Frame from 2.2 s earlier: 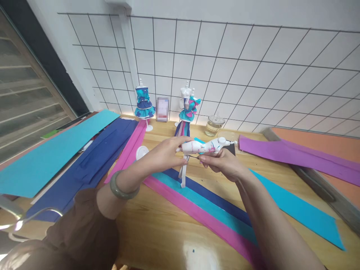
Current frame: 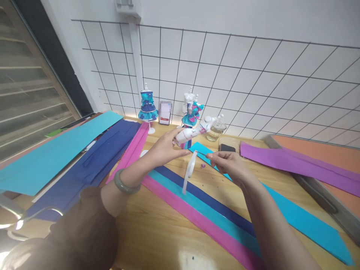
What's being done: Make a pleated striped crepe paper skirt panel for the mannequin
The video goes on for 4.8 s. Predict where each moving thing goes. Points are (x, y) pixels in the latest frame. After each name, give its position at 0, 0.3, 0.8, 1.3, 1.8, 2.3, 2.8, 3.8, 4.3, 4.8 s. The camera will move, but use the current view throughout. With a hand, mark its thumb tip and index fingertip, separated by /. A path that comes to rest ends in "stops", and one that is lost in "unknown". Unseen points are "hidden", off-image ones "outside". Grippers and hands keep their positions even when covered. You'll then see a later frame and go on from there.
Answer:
white mini mannequin on stand: (188, 134) (178, 123) (181, 127) (191, 134) (185, 128) (157, 100) (155, 97) (191, 141) (189, 144) (188, 143)
yellow and black snips: (205, 157) (188, 157) (188, 163) stops
navy, turquoise and pink striped paper panel: (205, 214) (205, 214) (205, 214) (205, 214) (205, 214) (205, 214) (184, 215) (222, 224) (222, 225) (225, 228)
left hand: (190, 151)/(190, 131) (181, 130)/(181, 127) (181, 147)/(183, 136) (190, 153)/(194, 142) (186, 146)/(189, 129) (162, 116)/(163, 105) (155, 113)/(155, 102) (192, 155)/(188, 135) (192, 159)/(192, 142) (183, 164)/(188, 139)
right hand: (208, 155)/(211, 165) (191, 159)/(190, 162) (187, 153)/(188, 147) (199, 145)/(201, 145) (200, 152)/(200, 157) (183, 176)/(187, 184) (182, 195)/(184, 196) (215, 203)/(214, 203) (199, 199)/(197, 196) (199, 195)/(201, 201)

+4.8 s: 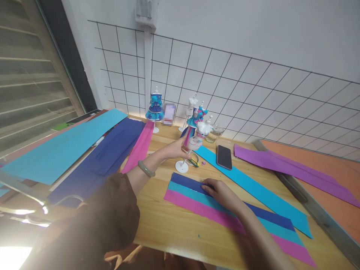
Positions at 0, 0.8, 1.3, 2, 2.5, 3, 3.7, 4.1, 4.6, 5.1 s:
white mini mannequin on stand: (196, 142) (196, 142) (196, 142) (196, 142) (196, 142) (196, 142) (265, 137) (277, 148) (282, 150) (281, 149)
navy, turquoise and pink striped paper panel: (225, 210) (218, 197) (213, 191) (203, 197) (195, 195) stops
left hand: (193, 158)/(196, 138) (184, 186)/(190, 180) (174, 171)/(181, 169) (159, 176)/(165, 174) (153, 176)/(156, 167) (166, 162)/(168, 162) (165, 162)/(168, 163) (162, 160)/(165, 162) stops
right hand: (203, 186)/(204, 191) (210, 178)/(206, 183) (224, 187)/(222, 183) (242, 196)/(237, 193) (233, 189)/(227, 186) (197, 165)/(194, 161) (240, 152)/(237, 155) (257, 161)/(256, 166) (255, 165)/(255, 169) (246, 170)/(247, 179)

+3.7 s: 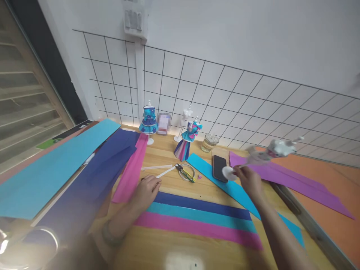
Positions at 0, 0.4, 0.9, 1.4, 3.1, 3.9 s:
white mini mannequin on stand: (260, 157) (271, 164) (277, 166) stops
black smartphone: (219, 168) (219, 168) (219, 168) (219, 168) (272, 198) (271, 207)
left hand: (159, 183)/(163, 184) (157, 180)/(160, 181) (157, 181)/(160, 181) (154, 180)/(159, 179) (149, 177)/(151, 170) (150, 181)/(154, 177)
right hand: (235, 169)/(233, 171) (252, 175)/(252, 179) (251, 178)/(250, 181) (242, 186)/(243, 194) (267, 204)/(281, 198) (187, 177)/(187, 175)

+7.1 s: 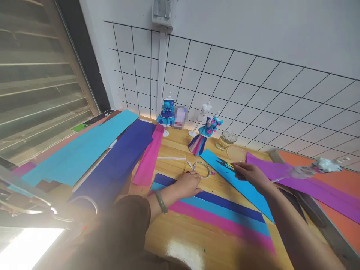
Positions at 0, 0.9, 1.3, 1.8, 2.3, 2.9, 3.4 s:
yellow and black snips: (228, 166) (253, 178) (247, 180) stops
narrow pale paper strip: (172, 158) (175, 159) (178, 158) (191, 167) (185, 171) (209, 198) (192, 211)
left hand: (203, 193)/(201, 184) (166, 159)/(166, 158) (168, 157)/(169, 158) (189, 167)/(191, 167) (191, 166)/(191, 162) (188, 190)/(191, 182) (166, 200)/(169, 192)
right hand: (234, 166)/(230, 166) (252, 186)/(250, 183) (238, 177)/(238, 174) (195, 176)/(193, 164) (198, 172)/(193, 161) (224, 199)/(218, 194) (224, 219)/(220, 213)

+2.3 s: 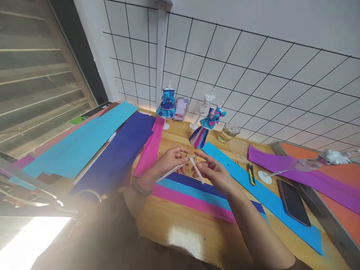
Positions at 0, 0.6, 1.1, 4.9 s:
narrow pale paper strip: (186, 164) (209, 190) (192, 202) (199, 157)
navy crepe paper sheet: (118, 152) (118, 152) (118, 152) (140, 151)
left hand: (191, 159)/(191, 154) (188, 183)/(192, 174) (166, 192)/(169, 184) (138, 158)/(138, 150)
right hand: (199, 164)/(194, 153) (225, 191)/(219, 186) (224, 210)/(220, 204) (305, 217)/(303, 208)

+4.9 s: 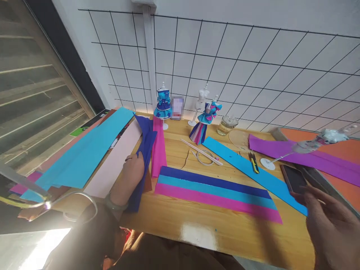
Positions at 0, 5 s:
navy crepe paper sheet: (143, 154) (82, 159)
left hand: (142, 160)/(141, 153) (140, 159)/(139, 160)

